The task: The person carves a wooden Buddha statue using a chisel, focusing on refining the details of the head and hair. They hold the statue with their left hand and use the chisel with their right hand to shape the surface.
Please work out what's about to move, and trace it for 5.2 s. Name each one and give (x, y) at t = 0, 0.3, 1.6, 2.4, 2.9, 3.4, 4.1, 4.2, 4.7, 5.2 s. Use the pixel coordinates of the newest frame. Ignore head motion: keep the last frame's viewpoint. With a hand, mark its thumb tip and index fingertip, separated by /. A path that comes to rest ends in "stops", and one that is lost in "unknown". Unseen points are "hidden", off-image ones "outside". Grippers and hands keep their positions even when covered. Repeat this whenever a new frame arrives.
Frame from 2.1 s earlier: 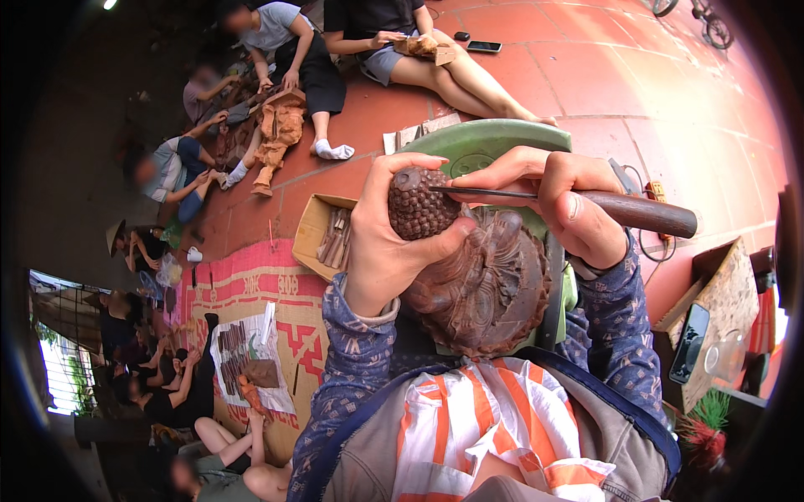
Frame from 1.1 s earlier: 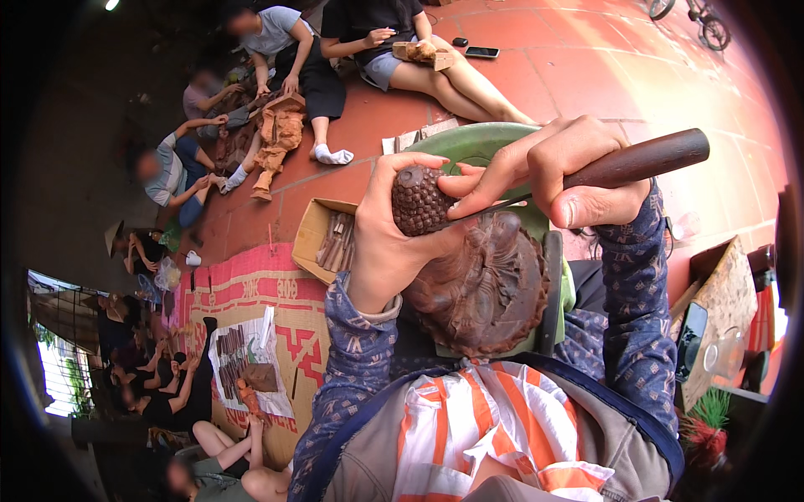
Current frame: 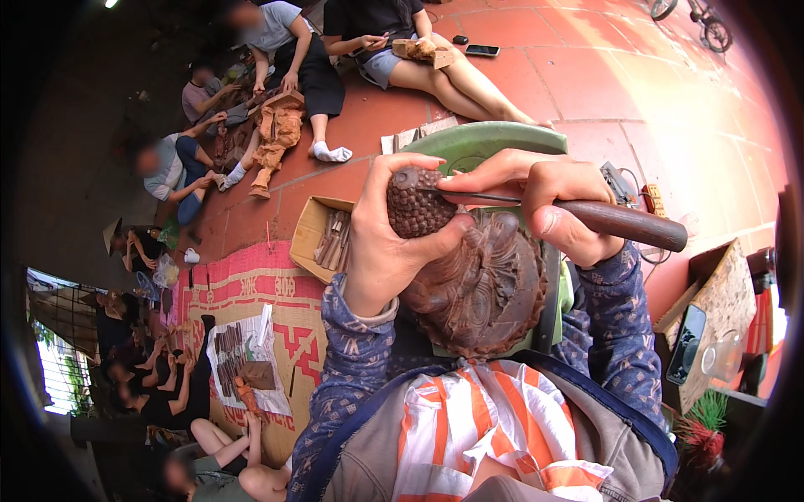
dark wooden Buddha statue: (465, 267) (467, 266) (459, 277) (441, 275) (440, 275) (439, 277) (461, 273) (460, 274) (463, 274) (464, 279)
wooden-handled chisel: (563, 211) (563, 215) (582, 295) (486, 301) (481, 303) (480, 305) (584, 278) (583, 280) (581, 291) (570, 275)
left hand: (467, 220)/(429, 160) (464, 221)/(430, 163) (472, 226)/(445, 153) (462, 241)/(447, 160) (462, 242)/(447, 160) (461, 244)/(448, 159) (463, 229)/(449, 152) (466, 230)/(451, 154) (459, 218)/(445, 153) (466, 221)/(427, 162)
right hand: (539, 229)/(533, 231) (564, 245)/(552, 241) (596, 328)/(559, 307) (461, 374)/(459, 302) (454, 344)/(460, 301) (460, 343)/(459, 300) (637, 298)/(576, 261) (632, 295)/(573, 263) (618, 304)/(562, 276) (613, 299)/(555, 261)

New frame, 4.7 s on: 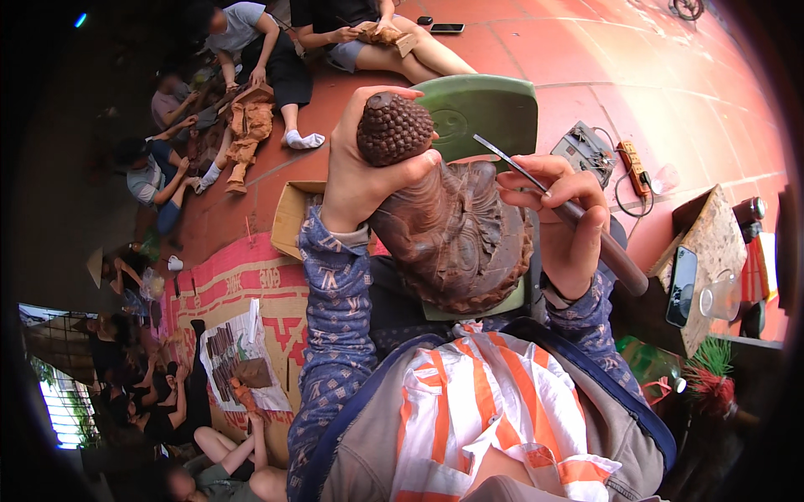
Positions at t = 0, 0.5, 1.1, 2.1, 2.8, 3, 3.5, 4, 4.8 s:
dark wooden Buddha statue: (442, 213) (444, 216) (435, 190) (444, 216) (443, 215) (443, 215) (427, 195) (427, 195) (427, 209)
wooden-handled chisel: (565, 207) (551, 188) (529, 183) (534, 89) (520, 76) (508, 54) (546, 201) (494, 235) (483, 224)
left hand: (432, 155)/(411, 95) (439, 155)/(394, 103) (349, 190)/(316, 135) (431, 188)/(393, 136) (426, 185)/(384, 134) (422, 183)/(387, 135) (437, 239)/(398, 203) (410, 214)/(312, 124) (437, 182)/(385, 90)
right hand: (606, 213)/(544, 198) (599, 202)/(533, 179) (532, 239)/(512, 196) (474, 88)/(490, 86) (452, 90)/(465, 89) (455, 83)/(474, 78) (467, 213)/(483, 206) (494, 305)/(470, 240) (473, 282)/(464, 237)

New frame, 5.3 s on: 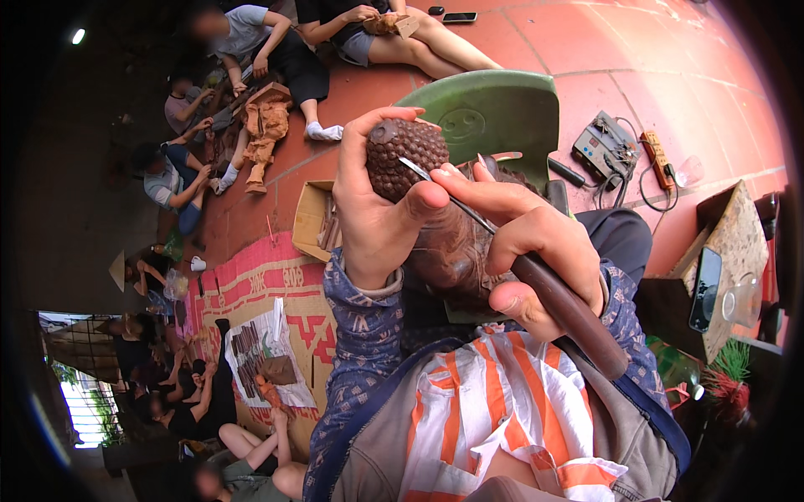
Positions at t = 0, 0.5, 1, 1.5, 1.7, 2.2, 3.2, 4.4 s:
dark wooden Buddha statue: (448, 231) (447, 231) (459, 232) (460, 229) (460, 229) (465, 221) (466, 229) (460, 226)
wooden-handled chisel: (518, 255) (495, 273) (548, 220) (549, 221) (557, 213) (570, 160) (570, 209) (597, 188)
left hand: (455, 197)/(402, 108) (456, 184)/(401, 107) (459, 205)/(401, 109) (461, 192)/(404, 111) (463, 188)/(401, 112) (468, 167)/(401, 113) (482, 196)/(409, 113) (477, 195)/(408, 112)
right hand: (494, 326)/(500, 266) (454, 327)/(476, 263) (523, 265)/(517, 239) (546, 256)/(522, 238) (549, 244)/(535, 229) (585, 174)/(568, 171) (560, 251)/(541, 223) (668, 301)/(599, 200)

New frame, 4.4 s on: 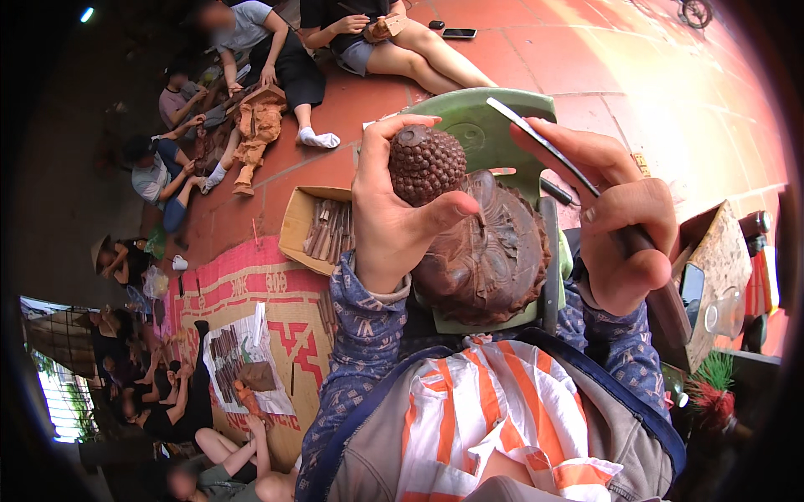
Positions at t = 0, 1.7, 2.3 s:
wooden-handled chisel: (603, 205) (552, 207) (541, 237)
left hand: (489, 207)/(422, 124) (490, 182)/(420, 122) (491, 196)/(422, 123)
right hand: (664, 300)/(603, 215) (536, 237)/(518, 226) (513, 267)/(505, 249)

